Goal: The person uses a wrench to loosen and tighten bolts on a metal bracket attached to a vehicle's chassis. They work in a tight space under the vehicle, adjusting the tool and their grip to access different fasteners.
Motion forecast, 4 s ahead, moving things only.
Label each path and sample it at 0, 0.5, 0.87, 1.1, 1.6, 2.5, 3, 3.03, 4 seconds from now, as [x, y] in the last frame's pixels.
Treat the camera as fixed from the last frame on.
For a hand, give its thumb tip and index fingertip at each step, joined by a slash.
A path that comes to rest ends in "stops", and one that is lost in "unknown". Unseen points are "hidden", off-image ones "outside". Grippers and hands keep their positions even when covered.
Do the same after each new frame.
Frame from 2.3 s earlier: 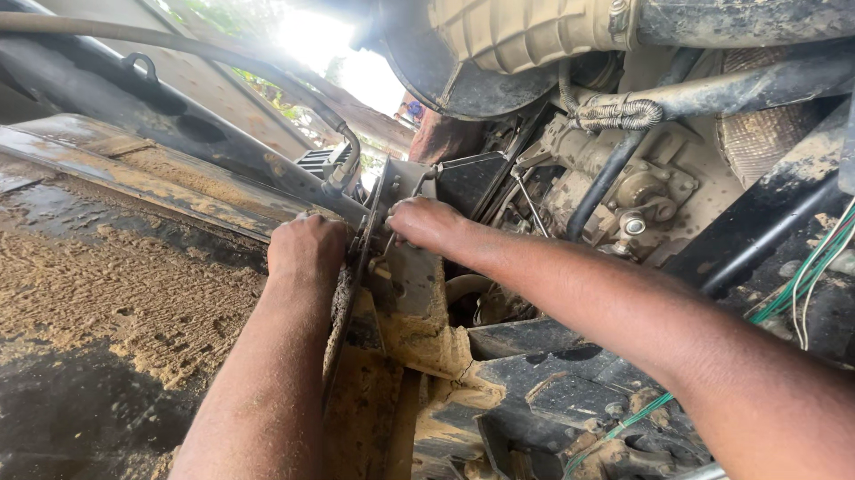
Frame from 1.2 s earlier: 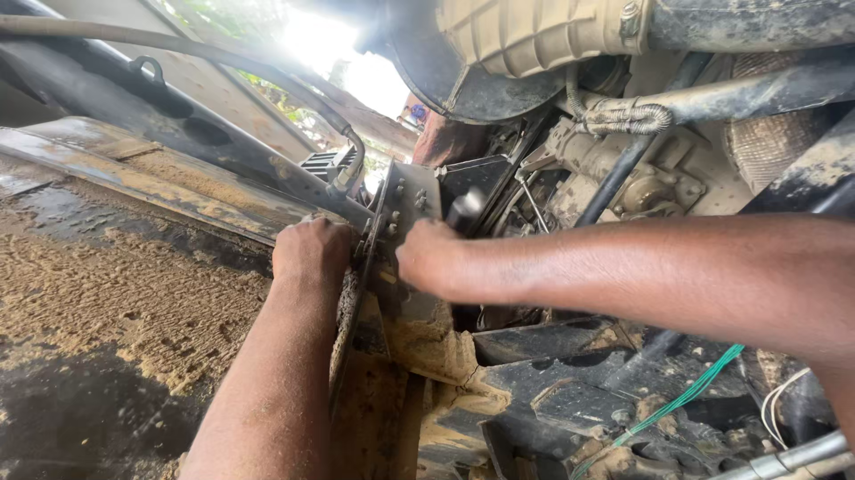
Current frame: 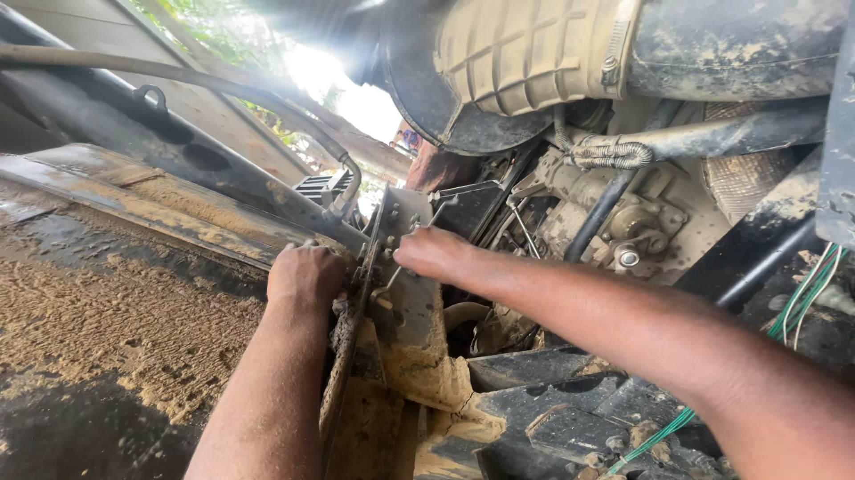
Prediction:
silver offset ring wrench: [415, 244] [442, 250] [440, 279] [446, 245] [412, 253] [435, 239] [419, 236] [421, 242] [413, 245]
right hand: [423, 257]/[425, 259] [438, 280]/[432, 270] [438, 310]/[436, 294] [436, 285]/[432, 272] [415, 262]/[412, 266] [431, 278]/[426, 272] [428, 261]/[425, 259] [430, 272]/[424, 267] [413, 257]/[407, 262]

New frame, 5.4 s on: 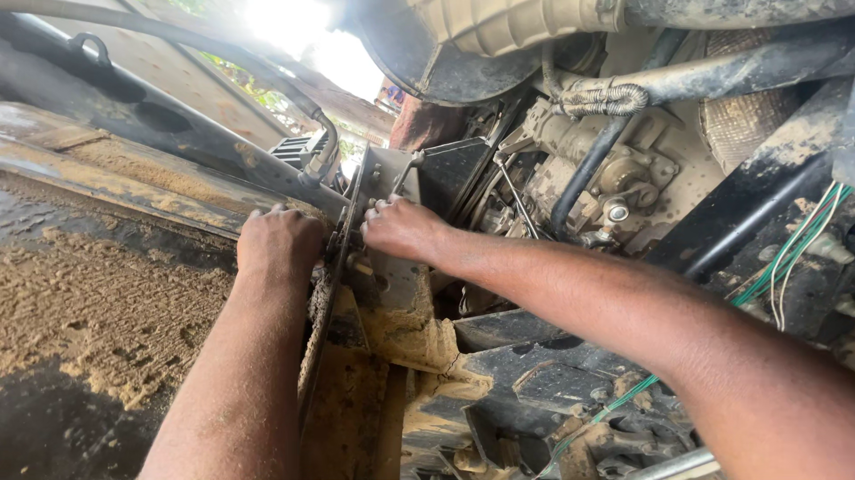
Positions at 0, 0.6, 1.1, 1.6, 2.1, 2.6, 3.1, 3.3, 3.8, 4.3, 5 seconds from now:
silver offset ring wrench: [389, 203] [415, 241] [422, 242] [422, 200] [391, 214] [407, 232] [427, 253] [420, 210] [389, 212] [386, 210] [418, 244]
right hand: [389, 231]/[387, 224] [396, 283]/[386, 269] [403, 274]/[407, 269] [406, 234]/[402, 235] [390, 228]/[388, 234] [408, 270]/[399, 257] [412, 293]/[402, 281] [409, 254]/[404, 249] [388, 225]/[391, 229] [390, 226]/[391, 225] [395, 281]/[385, 268]

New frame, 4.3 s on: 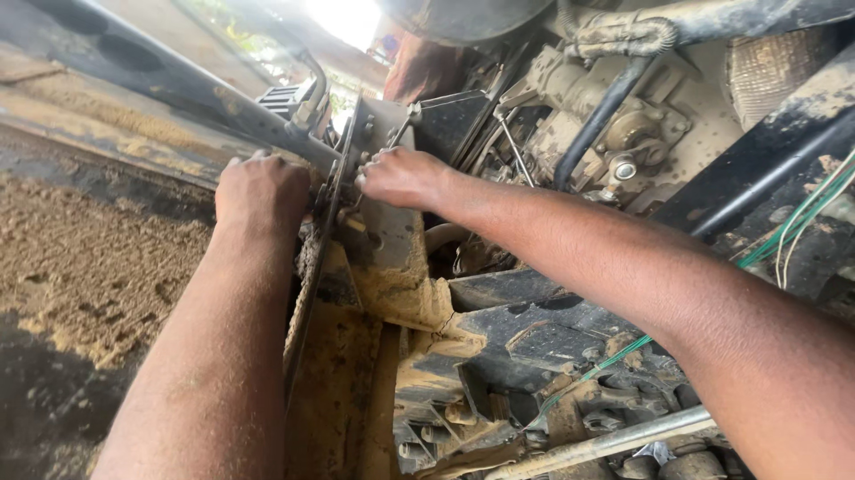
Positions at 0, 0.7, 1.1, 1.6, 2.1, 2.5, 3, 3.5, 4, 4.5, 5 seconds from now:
silver offset ring wrench: [381, 163] [414, 198] [413, 194] [390, 155] [411, 170] [417, 177] [396, 182] [408, 162] [414, 161] [381, 180] [384, 167]
right hand: [385, 180]/[386, 178] [390, 238]/[380, 224] [397, 238]/[392, 228] [390, 178]/[393, 179] [412, 199]/[403, 192] [395, 202]/[390, 200] [391, 201]/[397, 191] [398, 193]/[398, 196] [399, 182]/[396, 186] [381, 189]/[388, 191] [380, 182]/[380, 181]

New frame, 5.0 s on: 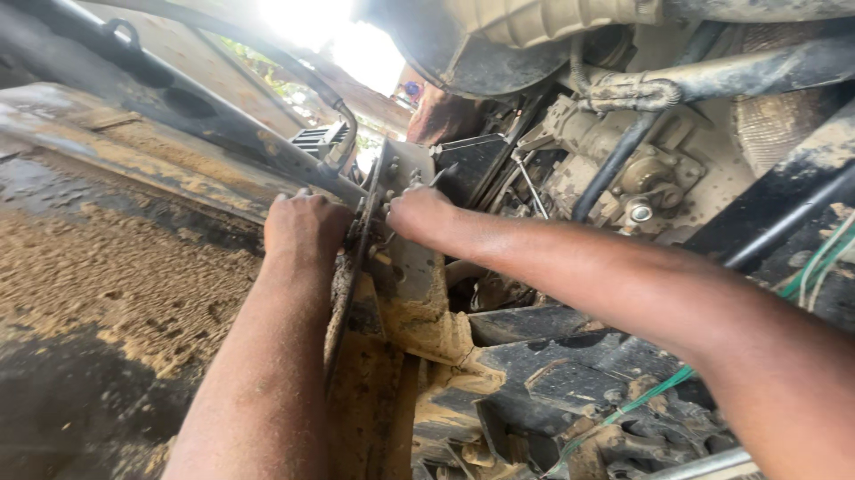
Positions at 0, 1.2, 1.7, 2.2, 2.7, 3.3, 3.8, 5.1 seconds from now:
silver offset ring wrench: [412, 207] [464, 226] [450, 208] [412, 209] [431, 223] [443, 255] [438, 252] [423, 199]
left hand: [337, 232]/[338, 228] [332, 238]/[331, 237] [337, 234]/[335, 233] [326, 241]/[334, 231] [335, 229]/[336, 228] [382, 178]/[342, 182] [422, 298]/[410, 281] [370, 261]/[375, 255]
right hand: [407, 220]/[407, 220] [429, 261]/[443, 254] [414, 249]/[412, 245] [413, 224]/[413, 229] [433, 260]/[424, 239] [420, 265]/[428, 262] [405, 164]/[398, 161] [404, 216]/[400, 212]

